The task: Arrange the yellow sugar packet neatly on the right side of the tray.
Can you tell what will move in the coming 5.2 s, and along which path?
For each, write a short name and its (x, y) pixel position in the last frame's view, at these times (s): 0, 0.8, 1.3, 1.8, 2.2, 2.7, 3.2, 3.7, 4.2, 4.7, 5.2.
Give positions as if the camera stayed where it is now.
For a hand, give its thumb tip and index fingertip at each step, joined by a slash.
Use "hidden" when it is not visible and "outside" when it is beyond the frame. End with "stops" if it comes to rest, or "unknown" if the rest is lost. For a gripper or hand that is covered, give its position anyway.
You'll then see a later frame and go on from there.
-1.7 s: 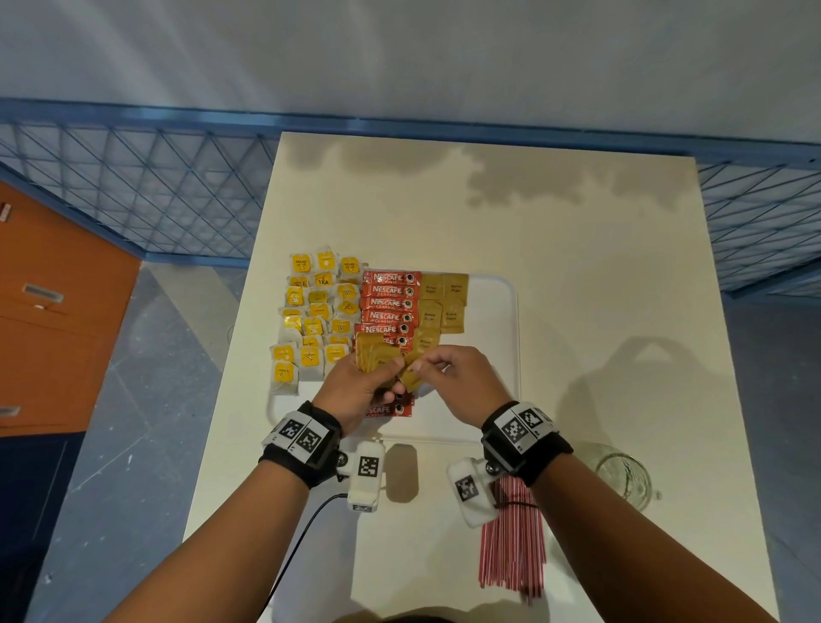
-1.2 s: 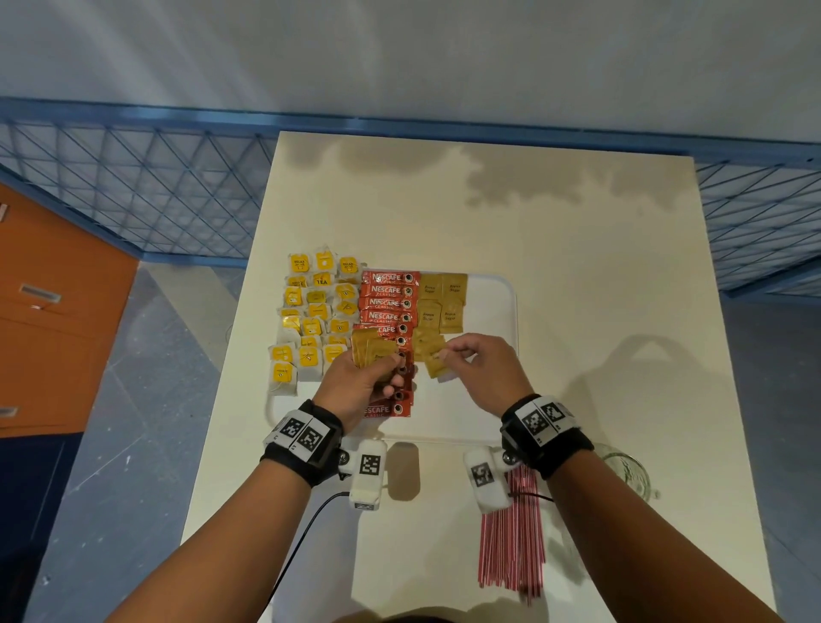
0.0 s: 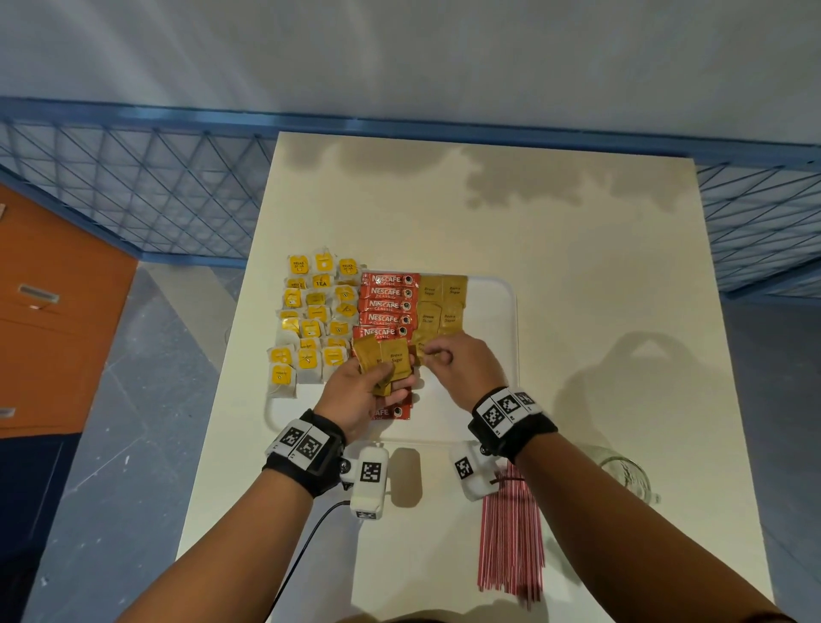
yellow sugar packet: (396, 356) (410, 367) (424, 370) stops
yellow sugar packet: hidden hidden hidden (384, 376) (396, 375) (438, 366) (450, 369) stops
yellow sugar packet: hidden hidden hidden hidden hidden (373, 370) (379, 369) (402, 376) (418, 388) stops
yellow sugar packet: hidden hidden hidden hidden hidden hidden hidden (375, 392) (377, 402) (373, 433) (378, 436)
left hand: (391, 362)/(403, 352) (402, 372)/(409, 366) (378, 378)/(392, 365) (379, 382)/(389, 374) (393, 380)/(399, 372) (400, 371)/(408, 378) (387, 374)/(408, 370) (406, 384)/(403, 405) (404, 397)/(410, 409) (373, 416)/(390, 415) (375, 427)/(388, 415)
right hand: (426, 356)/(422, 349) (421, 373)/(423, 383) (431, 364)/(439, 389) (431, 363)/(448, 386) (422, 364)/(424, 384) (440, 361)/(436, 369) (464, 368)/(469, 389) (449, 366)/(449, 375) (433, 389)/(430, 399) (430, 392)/(435, 415) (427, 393)/(447, 417)

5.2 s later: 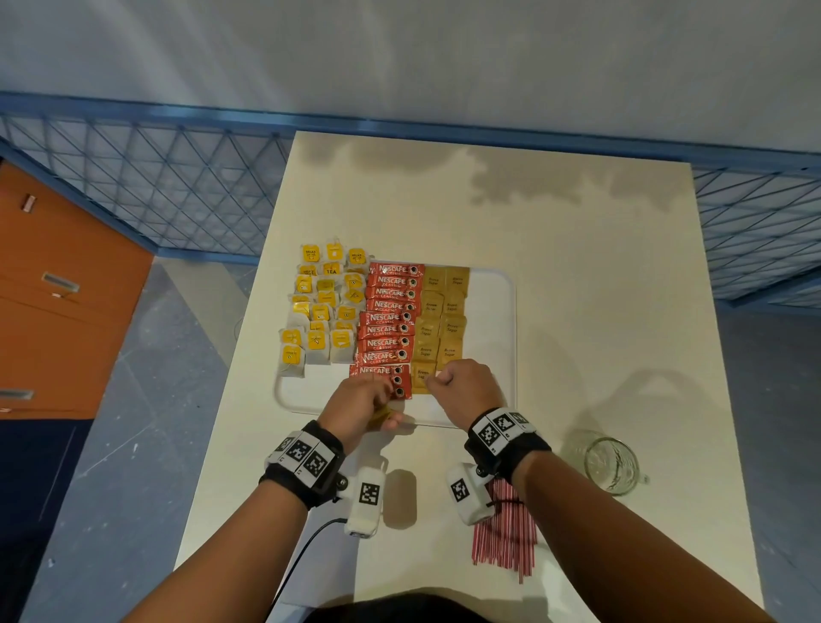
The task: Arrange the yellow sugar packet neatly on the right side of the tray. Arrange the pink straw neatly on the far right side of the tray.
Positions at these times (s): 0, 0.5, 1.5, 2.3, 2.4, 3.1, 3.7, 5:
yellow sugar packet: (381, 414) (405, 397) (449, 376) stops
bundle of pink straws: (520, 527) (520, 527) (520, 527) (520, 527) (520, 527) (512, 505) (485, 504) (448, 478)
bundle of pink straws: (489, 534) (489, 534) (489, 534) (489, 534) (489, 534) (489, 534) (485, 532) (447, 517)
left hand: (379, 403)/(391, 393) (404, 386)/(409, 381) (385, 397)/(388, 374) (386, 389)/(391, 372) (395, 392)/(398, 377) (470, 513)/(464, 502) (473, 511)/(462, 513) (439, 511)/(451, 462)
right hand: (428, 374)/(446, 397) (420, 392)/(420, 405) (462, 372)/(472, 399) (464, 369)/(472, 388) (472, 375)/(478, 392) (509, 481)/(516, 464) (491, 501)/(487, 496) (446, 536)/(465, 476)

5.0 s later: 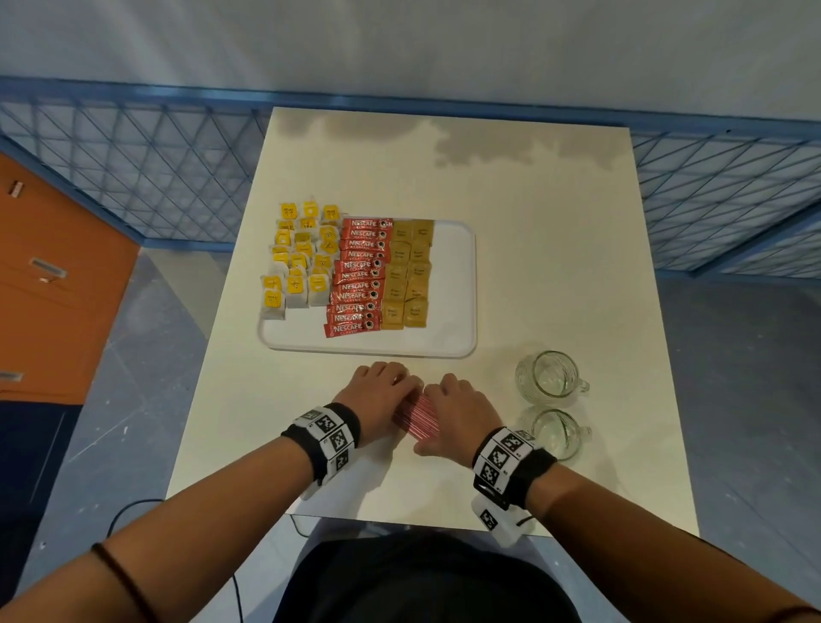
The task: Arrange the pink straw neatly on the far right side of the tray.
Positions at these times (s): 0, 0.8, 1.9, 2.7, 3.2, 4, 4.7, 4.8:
bundle of pink straws: (419, 411) (411, 401) (418, 368) (420, 362) (411, 347) (423, 311) (431, 306) (430, 302)
left hand: (408, 425)/(418, 385) (400, 405)/(401, 394) (424, 389)/(396, 407) (423, 377)/(413, 396) (390, 312)/(403, 344) (432, 330)/(421, 350) (443, 332)/(434, 352) (443, 326)/(431, 348)
right hand: (414, 445)/(431, 397) (429, 403)/(423, 397) (433, 312)/(418, 347) (415, 336)/(432, 356) (419, 318)/(426, 342) (428, 287)/(428, 307) (415, 297)/(428, 325) (417, 294)/(433, 317)

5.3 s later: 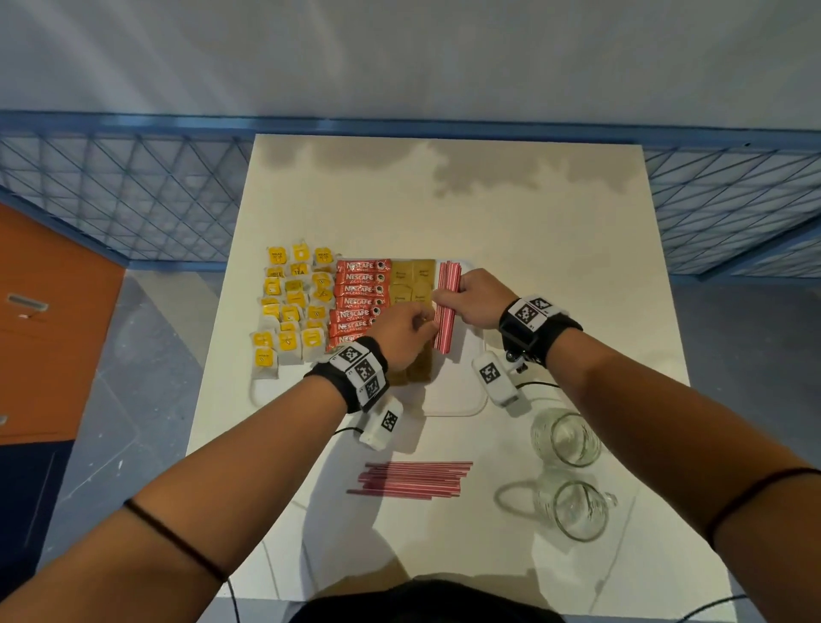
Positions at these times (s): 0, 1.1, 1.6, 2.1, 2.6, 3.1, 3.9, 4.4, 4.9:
bundle of pink straws: (412, 479) (412, 479) (412, 479) (412, 479) (412, 479) (416, 485) (415, 492) (420, 497) (422, 491)
left hand: (438, 319)/(436, 327) (439, 301)/(439, 293) (450, 305)/(448, 284) (446, 304)/(441, 299) (410, 422)/(410, 394) (405, 502)/(409, 473) (413, 498)/(400, 499) (419, 499)/(403, 498) (411, 496)/(404, 492)
right hand: (435, 294)/(454, 310) (459, 282)/(471, 298) (480, 290)/(483, 294) (471, 300)/(482, 313) (432, 408)/(439, 400) (425, 508)/(437, 473) (437, 486)/(439, 489) (439, 495)/(445, 496) (444, 493)/(444, 489)

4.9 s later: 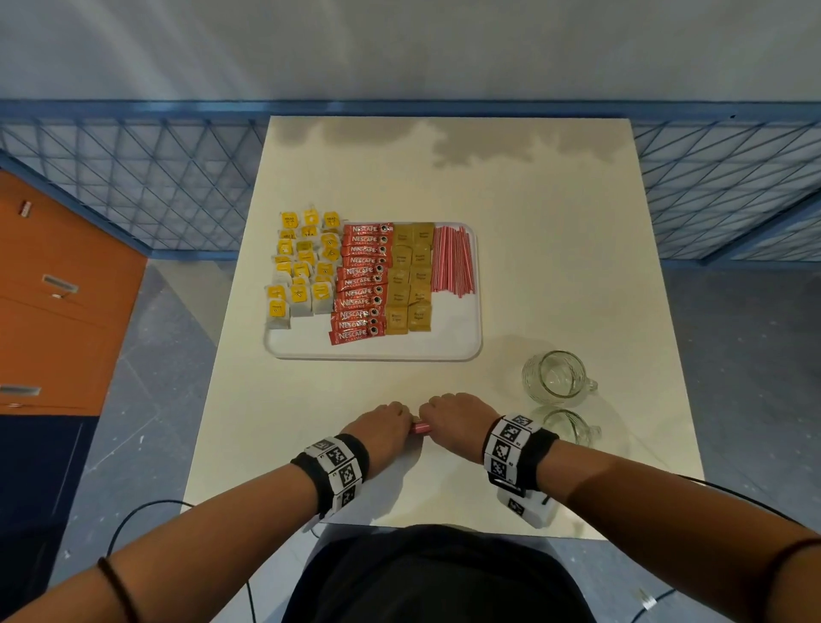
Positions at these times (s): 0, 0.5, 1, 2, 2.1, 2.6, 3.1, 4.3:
bundle of pink straws: (421, 428) (425, 395) (421, 380) (418, 350) (431, 345) (435, 323) (443, 300) (447, 321)
left hand: (410, 429)/(404, 428) (415, 411)/(409, 420) (428, 389)/(423, 404) (376, 311)/(412, 364) (412, 331)/(416, 373) (431, 339)/(422, 365) (445, 315)/(441, 338) (437, 312)/(427, 330)
right hand: (441, 429)/(441, 426) (426, 399)/(418, 387) (423, 342)/(419, 366) (430, 312)/(439, 343) (433, 309)/(444, 337) (429, 308)/(434, 328) (435, 292)/(457, 311) (436, 306)/(466, 313)

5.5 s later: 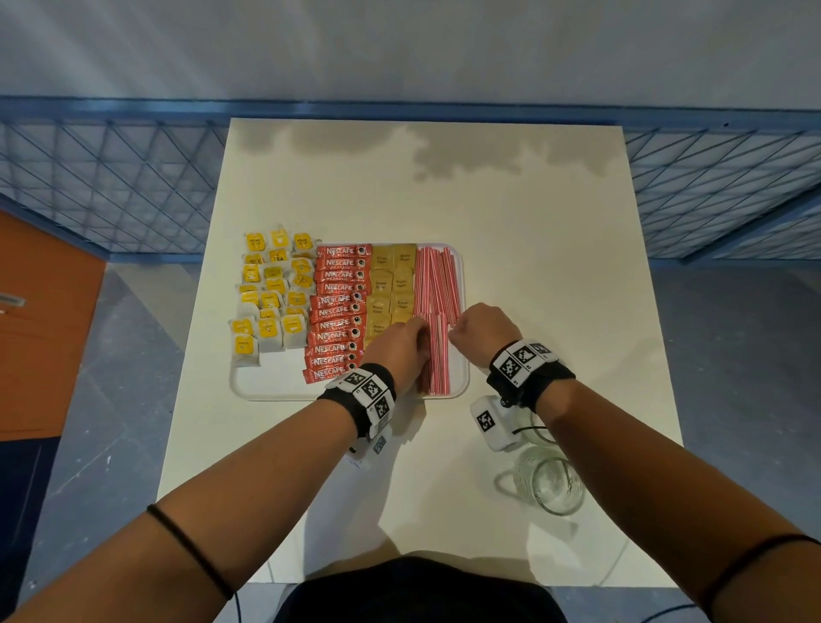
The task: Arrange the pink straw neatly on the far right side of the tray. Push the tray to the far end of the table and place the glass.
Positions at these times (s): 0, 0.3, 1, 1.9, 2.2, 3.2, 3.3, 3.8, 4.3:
white tray: (350, 320) (350, 320) (350, 320) (350, 320) (350, 320) (342, 329) (340, 333) (328, 325) (320, 285)
left hand: (427, 349)/(427, 323) (422, 335)/(422, 313) (422, 334)/(428, 311) (372, 348)/(366, 340) (308, 363)/(286, 356) (274, 367)/(239, 368) (273, 372)/(236, 372) (247, 368)/(215, 362) (225, 325)/(196, 320)
right hand: (455, 332)/(465, 347) (451, 321)/(453, 333) (446, 309)/(441, 302) (457, 336)/(462, 333) (447, 357)/(468, 341) (432, 354)/(462, 370) (432, 359)/(461, 374) (425, 354)/(451, 370) (435, 322)/(450, 341)

